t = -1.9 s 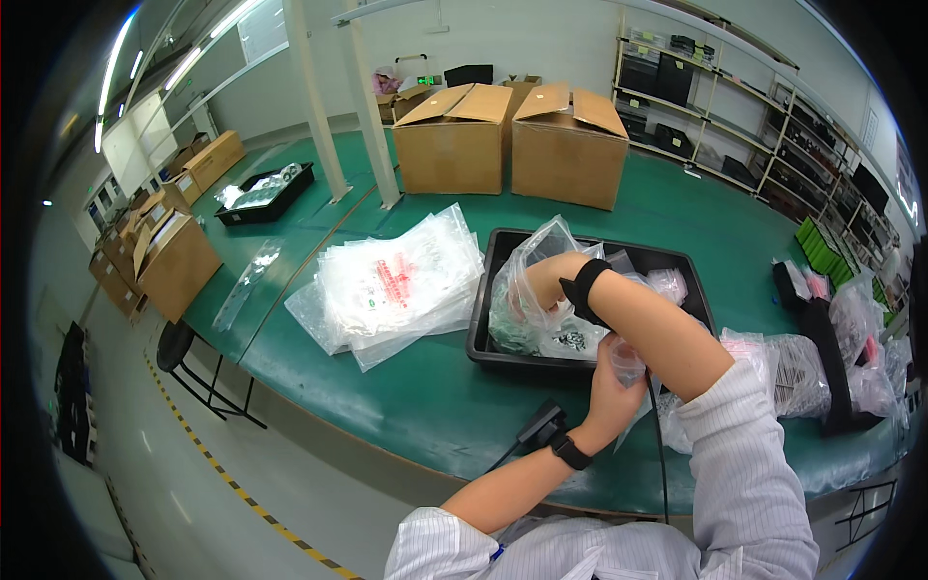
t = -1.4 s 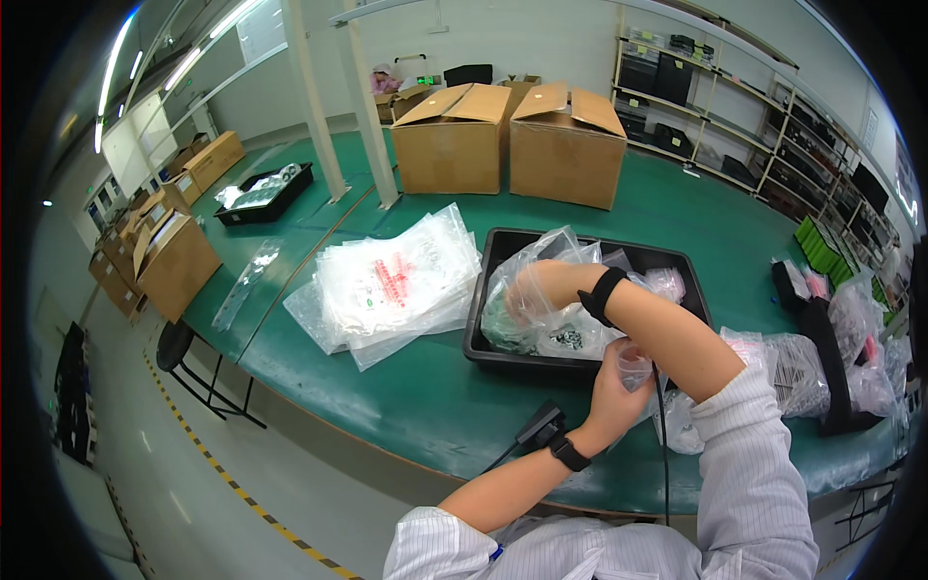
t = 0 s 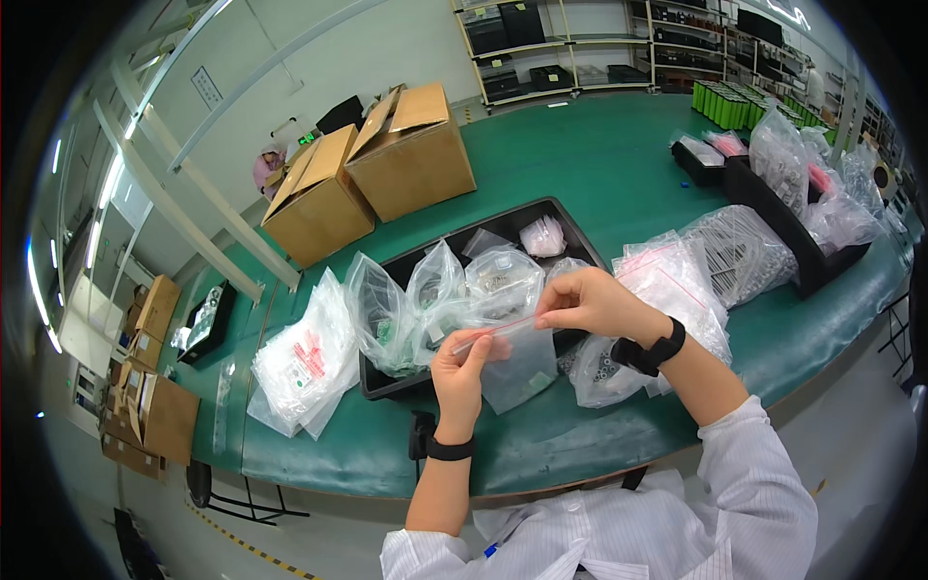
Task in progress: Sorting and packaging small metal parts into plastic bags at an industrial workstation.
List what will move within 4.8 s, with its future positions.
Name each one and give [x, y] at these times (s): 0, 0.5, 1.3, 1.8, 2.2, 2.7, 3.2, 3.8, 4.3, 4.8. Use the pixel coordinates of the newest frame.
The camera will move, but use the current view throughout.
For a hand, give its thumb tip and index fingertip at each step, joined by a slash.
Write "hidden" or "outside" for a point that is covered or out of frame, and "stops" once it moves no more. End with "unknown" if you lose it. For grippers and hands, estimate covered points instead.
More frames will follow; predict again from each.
small clear zip bag with parts: [516, 364] [515, 361] [640, 186] [638, 211] stops
small clear zip bag with red seal: hidden hidden hidden hidden hidden [518, 332] [527, 341] [500, 371] [514, 372] [493, 383]
crumpled clear bag of metal parts: [602, 374] [602, 374] [602, 374] [602, 374] [602, 374] [602, 374] [606, 368] [591, 377] stops
left hand: [484, 335]/[490, 332] [487, 346]/[486, 343] [481, 333]/[483, 299] [490, 346]/[486, 318] [565, 371]/[522, 331] [600, 371]/[608, 311] [550, 358]/[503, 290] [519, 383]/[480, 306] [534, 382]/[498, 308] [428, 350]/[489, 301]
right hand: [541, 324]/[549, 319] [527, 341]/[534, 337] [679, 164]/[700, 164] [664, 267]/[672, 262] [596, 322]/[600, 308] [592, 388]/[570, 361] [618, 379]/[610, 371] [589, 396]/[582, 371] [570, 405]/[555, 384] [571, 404]/[563, 390]

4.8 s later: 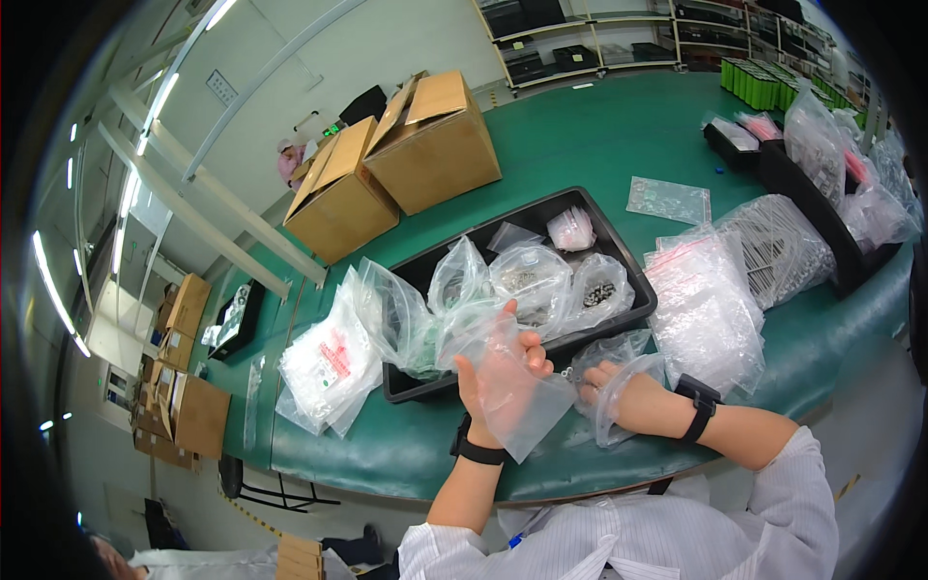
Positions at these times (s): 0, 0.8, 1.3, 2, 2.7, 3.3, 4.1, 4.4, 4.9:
small clear zip bag with red seal: [515, 391] [561, 381] [585, 400] [562, 388] [498, 378] [594, 403] [518, 394] [496, 394] [430, 377]
crumpled clear bag of metal parts: [613, 384] [630, 372] [643, 372] [642, 392] [642, 392] [642, 392] [642, 392] [642, 392] [634, 385]
left hand: [447, 359]/[512, 303] [579, 387]/[560, 319] [600, 404]/[588, 333] [580, 404]/[573, 329] [516, 384]/[488, 305] [606, 442]/[598, 341] [494, 400]/[519, 303] [422, 379]/[473, 299] [352, 383]/[380, 308]
right hand: [597, 409]/[590, 394] [626, 378]/[621, 369] [635, 375]/[629, 368] [669, 323]/[657, 318] [659, 332]/[647, 329] [626, 381]/[615, 369] [654, 366]/[641, 357] [696, 407]/[685, 403] [671, 388]/[667, 380]

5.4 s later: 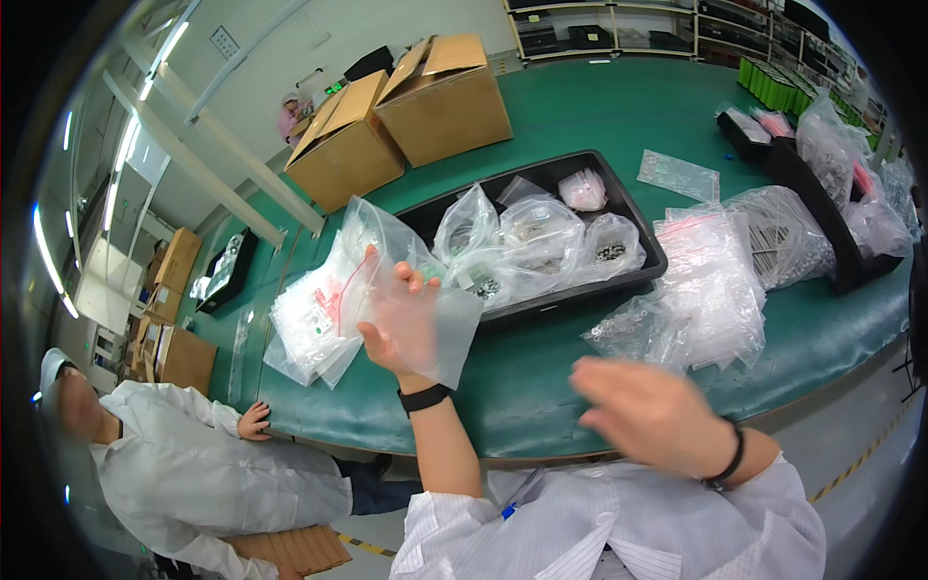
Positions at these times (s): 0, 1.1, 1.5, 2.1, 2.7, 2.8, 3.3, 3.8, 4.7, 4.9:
small clear zip bag with red seal: [415, 320] [443, 317] [481, 318] [500, 327] [519, 322] [522, 321] [541, 323] [555, 325] [612, 355] [607, 347]
left hand: [354, 330]/[371, 249] [376, 320]/[400, 239] [437, 307]/[460, 234] [470, 322]/[502, 245] [508, 328]/[536, 250] [509, 324]/[535, 248] [540, 332]/[558, 259] [563, 337]/[569, 266] [618, 385]/[633, 308] [614, 382]/[627, 304]
right hand: [594, 418]/[589, 381] [607, 462]/[588, 442] [647, 456]/[637, 446] [689, 239]/[680, 230] [614, 260]/[588, 253] [614, 264]/[591, 262] [608, 248]/[597, 245] [610, 209]/[606, 229] [556, 264]/[552, 268] [561, 270]/[542, 268]

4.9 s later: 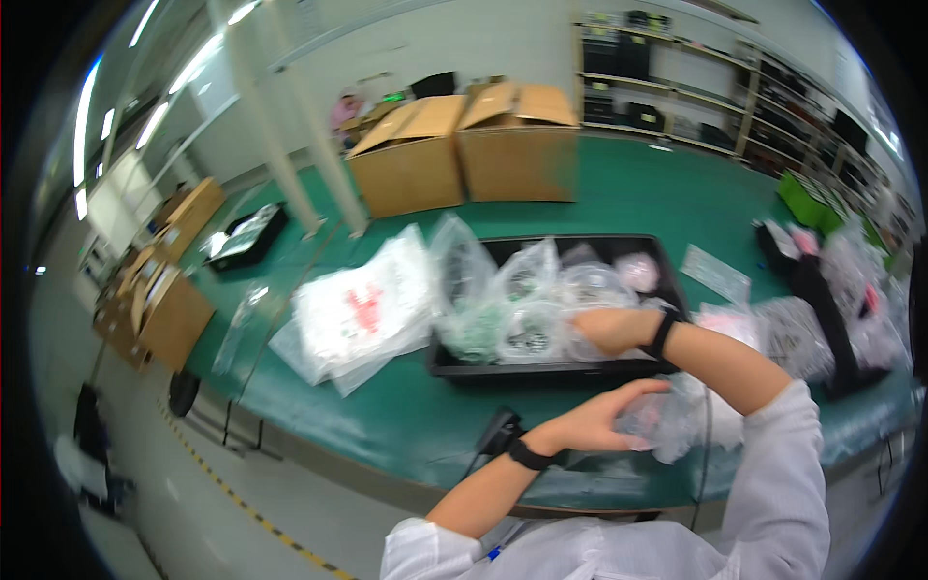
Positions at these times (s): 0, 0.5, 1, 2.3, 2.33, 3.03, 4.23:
small clear zip bag with red seal: [647, 419] [665, 410] [644, 411] [622, 400] [621, 400] [623, 398] [629, 399]
left hand: [647, 450]/[671, 384] [655, 446]/[677, 377] [647, 441]/[669, 376] [635, 412]/[635, 344] [634, 411]/[633, 344] [638, 413]/[637, 339] [640, 419]/[647, 350]
right hand: [601, 341]/[583, 334] [613, 341]/[592, 336] [610, 351]/[592, 350] [648, 316]/[636, 314] [651, 318]/[638, 315] [649, 330]/[638, 320] [586, 306]/[584, 304]

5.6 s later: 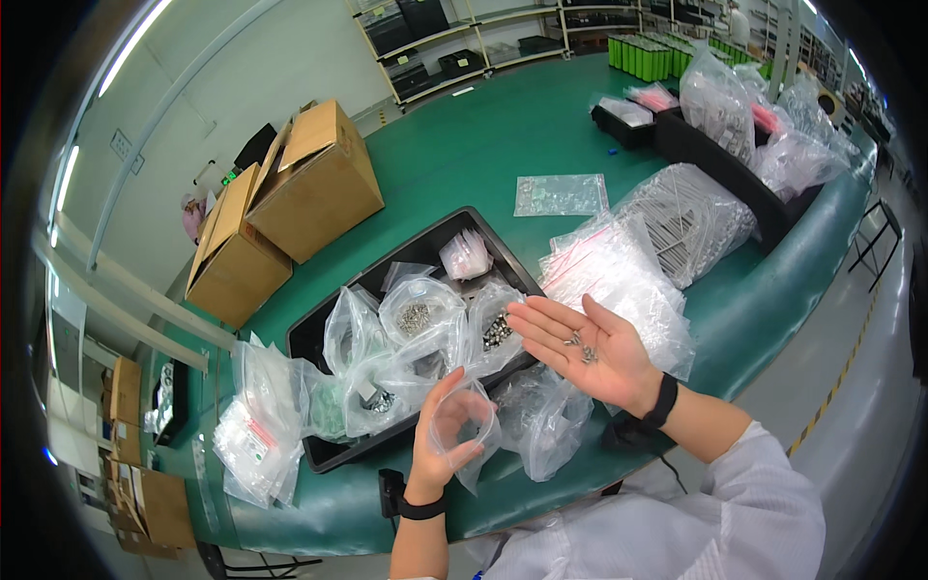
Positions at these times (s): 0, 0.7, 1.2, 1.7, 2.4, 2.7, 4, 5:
small clear zip bag with red seal: [467, 428] [464, 437] [464, 437] [487, 426] [487, 410] [470, 403] [448, 395] [477, 424]
handful of small silver screws: [581, 347] [585, 369] [578, 356] [572, 342] hidden hidden hidden hidden
left hand: [487, 450]/[458, 369] [483, 459]/[452, 378] [485, 461]/[452, 377] [517, 447]/[470, 379] [509, 420]/[451, 365] [500, 411]/[440, 358] [477, 401]/[423, 358] [498, 437]/[468, 377]
right hand: [586, 294]/[529, 300] [597, 300]/[520, 324] unknown

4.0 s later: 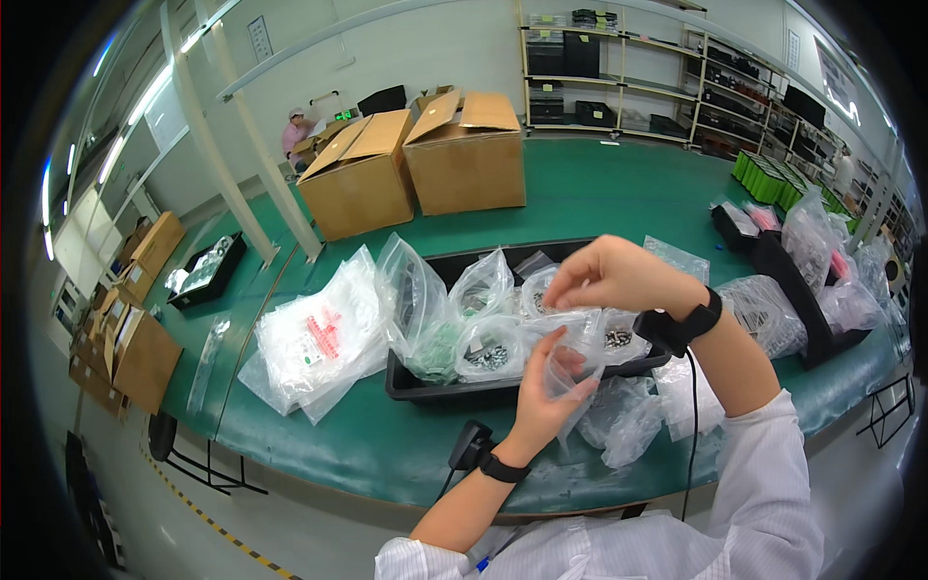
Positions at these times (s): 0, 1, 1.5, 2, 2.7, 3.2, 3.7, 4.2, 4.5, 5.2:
small clear zip bag with red seal: [571, 371] [597, 399] [589, 392] [586, 390] [585, 378] [579, 381] [572, 376] [544, 366] [570, 369] [561, 369]
left hand: [593, 385]/[565, 332] [607, 417]/[611, 356] [604, 411]/[601, 348] [601, 411]/[598, 346] [601, 397]/[588, 335] [591, 404]/[586, 343] [587, 394]/[580, 336] [559, 369]/[535, 320] [587, 380]/[565, 331] [580, 376]/[567, 335]
right hand: [566, 308]/[553, 301] [492, 357]/[491, 354] [495, 314]/[491, 326] [498, 329]/[492, 331] [504, 277]/[499, 272] [486, 330]/[477, 320] [490, 310]/[482, 305] [533, 309]/[520, 302] [414, 276]/[406, 273] [459, 331]/[452, 326]

